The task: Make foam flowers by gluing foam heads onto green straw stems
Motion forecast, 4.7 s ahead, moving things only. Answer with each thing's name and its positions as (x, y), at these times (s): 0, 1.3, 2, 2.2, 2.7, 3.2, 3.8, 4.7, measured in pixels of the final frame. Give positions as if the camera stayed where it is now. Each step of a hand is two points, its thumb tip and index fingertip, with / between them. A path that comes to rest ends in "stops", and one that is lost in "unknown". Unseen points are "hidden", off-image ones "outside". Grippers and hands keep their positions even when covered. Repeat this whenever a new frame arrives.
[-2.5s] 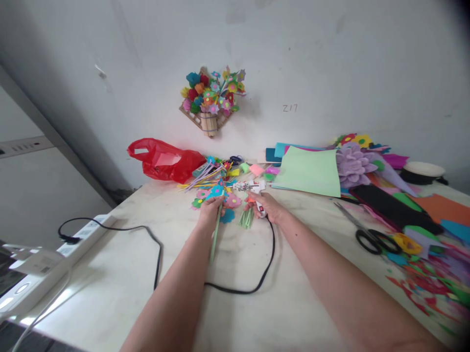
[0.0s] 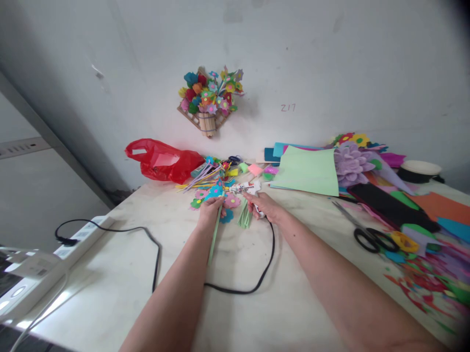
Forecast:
white hot glue gun: (252, 190) (260, 189) (235, 190) (236, 191) (263, 197) (266, 198) stops
green straw stem: (215, 233) (213, 232) (223, 236) (223, 236) (222, 233) (222, 232) (219, 231) (202, 238)
left hand: (227, 197)/(227, 202) (220, 194)/(221, 193) (233, 198)/(234, 198) (230, 198)/(231, 198) (229, 196)/(230, 196) (228, 194)/(229, 196) (226, 194)/(227, 195) (204, 197)/(206, 196)
right hand: (243, 193)/(250, 207) (266, 194)/(266, 188) (244, 199)/(244, 192) (243, 197)/(243, 191) (266, 202)/(268, 195) (271, 185)/(269, 187) (262, 170)/(260, 168) (228, 206)/(227, 207)

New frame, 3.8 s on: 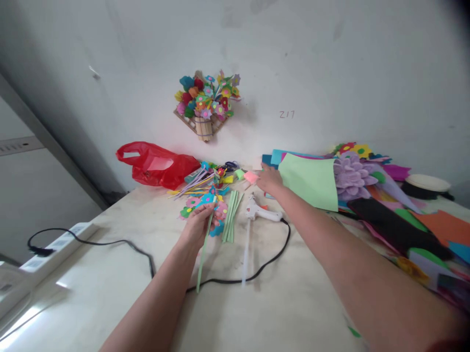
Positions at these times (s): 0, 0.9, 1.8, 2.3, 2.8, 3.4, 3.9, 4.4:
green straw stem: (205, 247) (186, 255) (189, 254) (195, 253) stops
blue foam flower: (217, 229) (217, 229) (215, 210) (212, 202) (209, 204) stops
left hand: (216, 206)/(217, 206) (192, 208)/(195, 206) (201, 211)/(203, 212) (209, 215)/(212, 217) (209, 214)/(212, 217) (208, 213)/(211, 215) stops
right hand: (258, 179)/(256, 177) (219, 218)/(218, 218) (217, 209)/(220, 208) (216, 200)/(220, 202) (214, 201)/(214, 202) (214, 205)/(208, 202) (219, 209)/(207, 203) (218, 212)/(205, 204)

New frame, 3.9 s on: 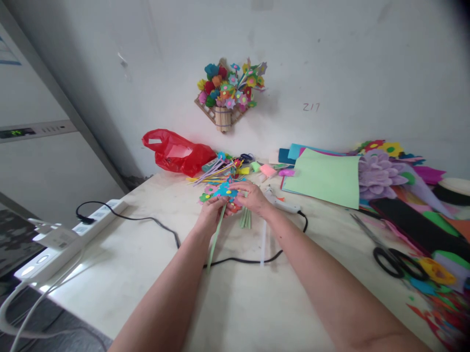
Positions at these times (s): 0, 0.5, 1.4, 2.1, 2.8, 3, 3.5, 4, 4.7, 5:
right hand: (238, 196)/(227, 190) (237, 199)/(225, 191) (234, 196)/(227, 191) (234, 198)/(224, 191) (238, 197)/(227, 188) (236, 197)/(228, 191) (234, 195)/(228, 194) (234, 196)/(235, 198) (235, 196)/(239, 198) (237, 194)/(239, 197)

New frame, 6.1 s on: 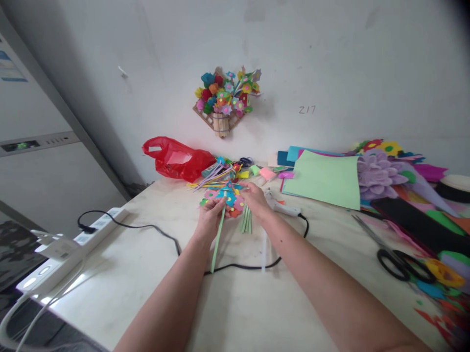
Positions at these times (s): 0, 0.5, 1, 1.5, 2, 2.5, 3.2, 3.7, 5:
green straw stem: (219, 235) (218, 234) (221, 232) (226, 215) (221, 207) (224, 209) (236, 191) (205, 188) (195, 197)
blue foam flower: (227, 195) (224, 193) (228, 193) (233, 178) (227, 175) (231, 176) (252, 164) (219, 160) (204, 175)
left hand: (226, 200)/(226, 204) (224, 200)/(224, 204) (229, 202)/(229, 206) (230, 204)/(230, 208) (222, 200)/(221, 204) (228, 202)/(228, 207) (230, 203)/(227, 211) (205, 195)/(202, 199) (228, 211)/(219, 204)
right hand: (242, 194)/(238, 184) (228, 198)/(226, 204) (228, 195)/(229, 197) (234, 187)/(235, 194) (253, 183)/(252, 186) (224, 195)/(225, 201) (230, 193)/(231, 200) (230, 198)/(230, 204) (250, 206)/(243, 206)

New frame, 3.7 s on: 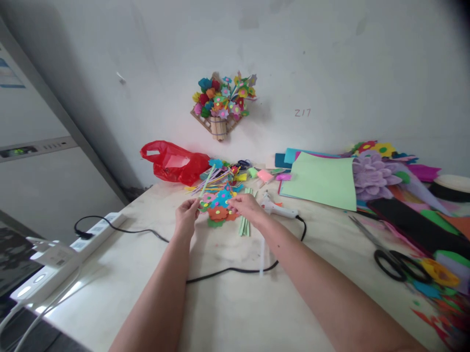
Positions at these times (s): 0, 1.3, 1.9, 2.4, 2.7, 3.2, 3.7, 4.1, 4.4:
green straw stem: (203, 192) (193, 201) stops
blue foam flower: (216, 163) (202, 179) stops
orange foam flower: (218, 213) (218, 213) (219, 213) (225, 210) (228, 214) (236, 214) hidden hidden hidden
left hand: (202, 199)/(200, 203) (226, 215)/(217, 207) (216, 206)/(213, 203) (223, 203)/(218, 198) (225, 207)/(223, 202) (245, 220)/(240, 220) (238, 212)/(234, 217) (246, 216)/(238, 220) (247, 212)/(244, 214)
right hand: (228, 201)/(227, 207) (248, 209)/(241, 208) (247, 211)/(241, 213) (246, 199)/(245, 199) (261, 198)/(259, 196) (278, 201)/(278, 198) (258, 201)/(260, 202) (253, 188)/(253, 197) (247, 193)/(246, 200)

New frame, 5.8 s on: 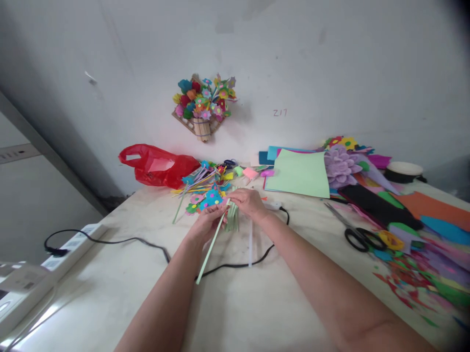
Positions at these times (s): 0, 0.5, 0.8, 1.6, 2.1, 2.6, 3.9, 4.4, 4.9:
white hot glue gun: (267, 204) (267, 204) (267, 204) (267, 204) (267, 204) (253, 202) (243, 186) stops
green straw stem: (212, 242) (213, 244) (225, 245) (219, 241) (215, 242) (208, 241) stops
left hand: (227, 209)/(228, 209) (229, 209)/(228, 211) (230, 209)/(228, 211) (230, 208)/(229, 210) (223, 205)/(221, 208) (220, 204)/(218, 206) (223, 202)/(223, 203) stops
right hand: (231, 198)/(225, 198) (231, 200)/(226, 202) (231, 201)/(228, 204) (229, 201)/(228, 205) (249, 194)/(247, 190) (261, 207)/(260, 201) (242, 192)/(249, 200) stops

